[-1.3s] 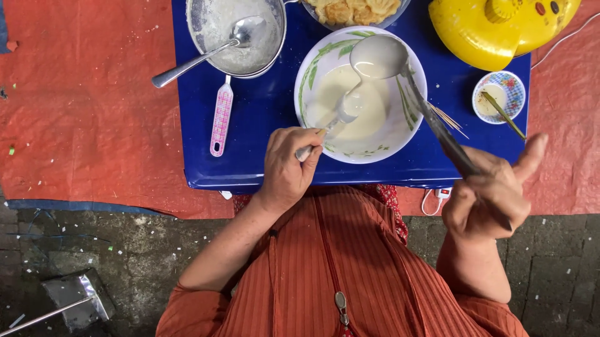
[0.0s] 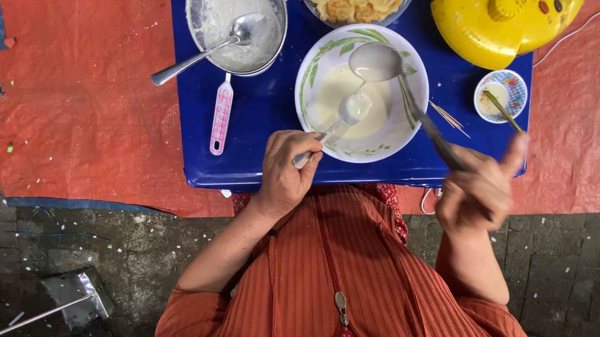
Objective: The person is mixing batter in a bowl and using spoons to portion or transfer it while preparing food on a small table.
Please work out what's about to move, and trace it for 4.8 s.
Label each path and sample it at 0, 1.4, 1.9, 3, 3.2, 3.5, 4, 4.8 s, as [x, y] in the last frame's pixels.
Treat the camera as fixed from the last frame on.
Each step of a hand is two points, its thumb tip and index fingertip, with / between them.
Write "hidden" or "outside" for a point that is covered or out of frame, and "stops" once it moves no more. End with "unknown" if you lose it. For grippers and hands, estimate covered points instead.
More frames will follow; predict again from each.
large metal ladle: [419, 110] [415, 101] [383, 126] [395, 107] [414, 137] [397, 114] [435, 107] [398, 128]
batter-coated metal spoon: [331, 129] [322, 124] [292, 110] [299, 118] [302, 115] [301, 119] [332, 123] [292, 108]
left hand: [319, 151]/[316, 145] [310, 149]/[308, 143] [281, 134]/[282, 131] [289, 140]/[289, 137] [291, 139]/[290, 133] [288, 149]/[286, 143] [319, 145]/[319, 139] [279, 134]/[278, 130]
right hand: [450, 179]/[447, 184] [439, 149]/[431, 154] [421, 137]/[426, 136] [406, 146]/[397, 144] [435, 162]/[443, 162] [437, 121]/[446, 120] [478, 183]/[486, 185] [444, 135]/[450, 132]

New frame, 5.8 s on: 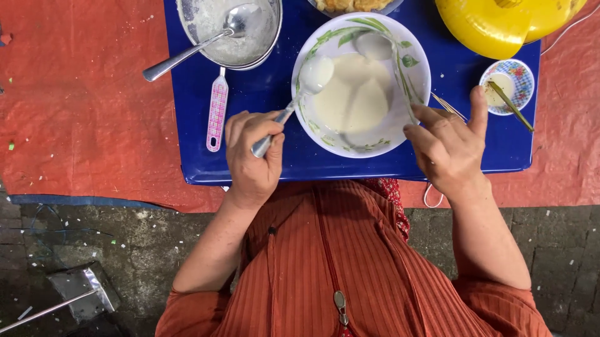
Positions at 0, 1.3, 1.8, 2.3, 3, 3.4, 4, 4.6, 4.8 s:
large metal ladle: [405, 92] [423, 98] [392, 120] [436, 109] [374, 110] [380, 121] [356, 115] stops
batter-coated metal spoon: [292, 106] [318, 116] [289, 100] [332, 121] [301, 119] [323, 114] stops
left hand: [281, 134]/[279, 128] [305, 143]/[302, 135] [275, 126]/[275, 121] [321, 143]/[319, 137] [294, 140]/[293, 134] [293, 154]/[290, 135] [213, 199]/[201, 190] [242, 191]/[226, 182] [244, 191]/[227, 182]
right hand: [418, 129]/[414, 131] [444, 152]/[443, 153] [434, 136]/[445, 133] [488, 175]/[502, 181] [427, 133]/[440, 130] [436, 148]/[462, 122] [388, 165]/[412, 144] [379, 159]/[408, 135] [384, 162]/[414, 140]

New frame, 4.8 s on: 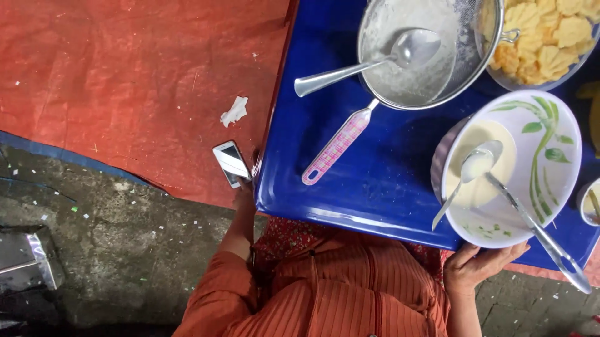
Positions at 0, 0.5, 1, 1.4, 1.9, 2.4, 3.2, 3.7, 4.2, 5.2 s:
large metal ladle: [525, 215] [525, 215] [525, 215] [525, 215] [525, 215] [525, 215] [563, 212] [576, 212] [588, 205] [582, 248]
batter-coated metal spoon: [459, 187] [459, 187] [459, 187] [459, 187] [459, 187] [459, 187] [467, 199] [454, 233] [449, 196] [468, 166]
left hand: [253, 192]/[236, 176] [254, 205]/[240, 181] [256, 202]/[243, 181] [255, 209]/[253, 206] [331, 257]/[320, 231] [385, 259]/[383, 229] [455, 247]/[462, 231] [446, 269]/[438, 255] [446, 236]/[441, 229] [462, 192]/[475, 192]
right hand: [477, 244]/[516, 232] [479, 242]/[514, 229] [488, 238]/[521, 234] [477, 248]/[513, 235] [550, 280]/[550, 249] [581, 236]/[581, 207] outside [580, 266]/[576, 249] [589, 255]/[571, 244] [586, 283]/[596, 272]

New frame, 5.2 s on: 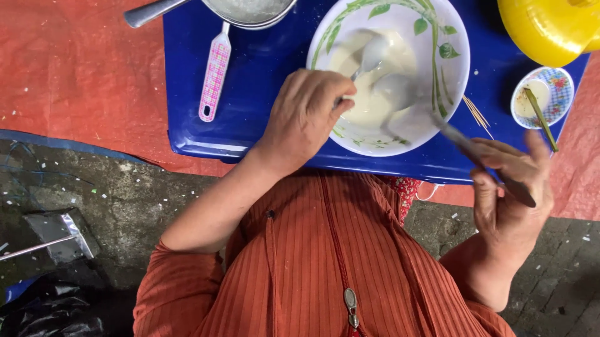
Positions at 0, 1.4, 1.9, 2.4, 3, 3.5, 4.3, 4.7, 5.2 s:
large metal ladle: [445, 129] [446, 120] [426, 124] [479, 129] [516, 144] [444, 99] [416, 127] [465, 130] [516, 125]
batter-coated metal spoon: [356, 75] [339, 95] [323, 103] [339, 105] [364, 104] [326, 97] [321, 91] [326, 91] [363, 112]
left hand: [349, 102]/[345, 94] [348, 120]/[339, 109] [330, 117]/[323, 109] [322, 120]/[326, 110] [335, 113]/[343, 108] [308, 125]/[310, 117] [302, 116]/[305, 110] [315, 113]/[315, 106] [350, 135]/[350, 124]
right hand: [476, 173]/[489, 161] [477, 168]/[490, 158] [458, 163]/[471, 152] [540, 205]/[552, 193] [556, 276]/[573, 270] [444, 154]/[451, 148] [460, 160]/[468, 155] [528, 176]/[538, 168] [582, 274]/outside

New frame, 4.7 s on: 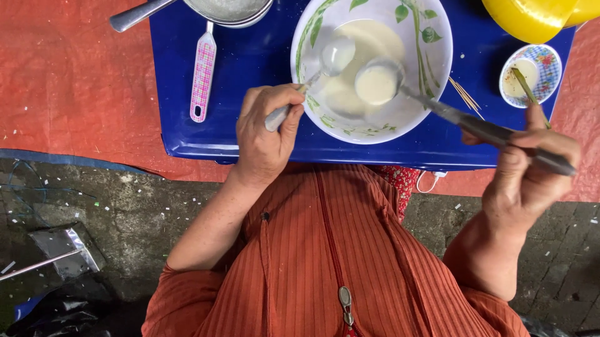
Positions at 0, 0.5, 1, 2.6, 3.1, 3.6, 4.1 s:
large metal ladle: [450, 113] [498, 104] [438, 79] [473, 106] [424, 83] [417, 90] [496, 99]
batter-coated metal spoon: [309, 83] [347, 101] [310, 92] [339, 101] [302, 82] [299, 90] [341, 96]
left hand: [299, 105]/[299, 98] [336, 125]/[336, 114] [296, 121]/[298, 111] [322, 122]/[323, 112] [287, 106]/[288, 98] [282, 119]/[284, 112] [331, 118]/[329, 107]
right hand: [511, 151]/[522, 144] [573, 245]/[592, 219] [452, 129]/[447, 128] [599, 158]/[527, 180] [437, 127]/[432, 132] [464, 101]/[474, 98] [571, 184]/[566, 183]

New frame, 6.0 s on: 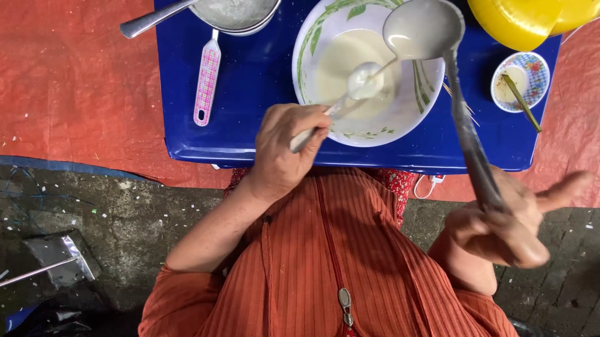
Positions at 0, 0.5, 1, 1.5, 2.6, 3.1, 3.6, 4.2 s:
large metal ladle: [463, 117] [395, 88] [436, 121] [438, 95] [415, 111] stops
batter-coated metal spoon: [337, 106] [293, 97] [304, 90] [321, 103] [306, 112] stops
metal strainer with pink handle: [220, 27] [220, 27] [220, 27] [220, 27] [228, 4] outside [357, 7] [381, 42]
shiny metal tablespoon: [169, 10] [169, 10] [169, 10] [169, 10] [194, 7] [138, 22] [359, 69] [422, 98]
left hand: [328, 132]/[325, 119] [281, 128]/[283, 120] [299, 113]/[298, 105] [318, 125]/[317, 117] [221, 68]/[228, 62] [213, 89]/[231, 78] [384, 139]/[391, 108] [418, 153]/[421, 109]
right hand: [486, 218]/[486, 210] [404, 131]/[414, 128] [487, 156]/[495, 156] [472, 150]/[477, 146] [474, 161]/[492, 147] [584, 192]/[596, 188] [424, 175]/[400, 143] [418, 159]/[391, 131]

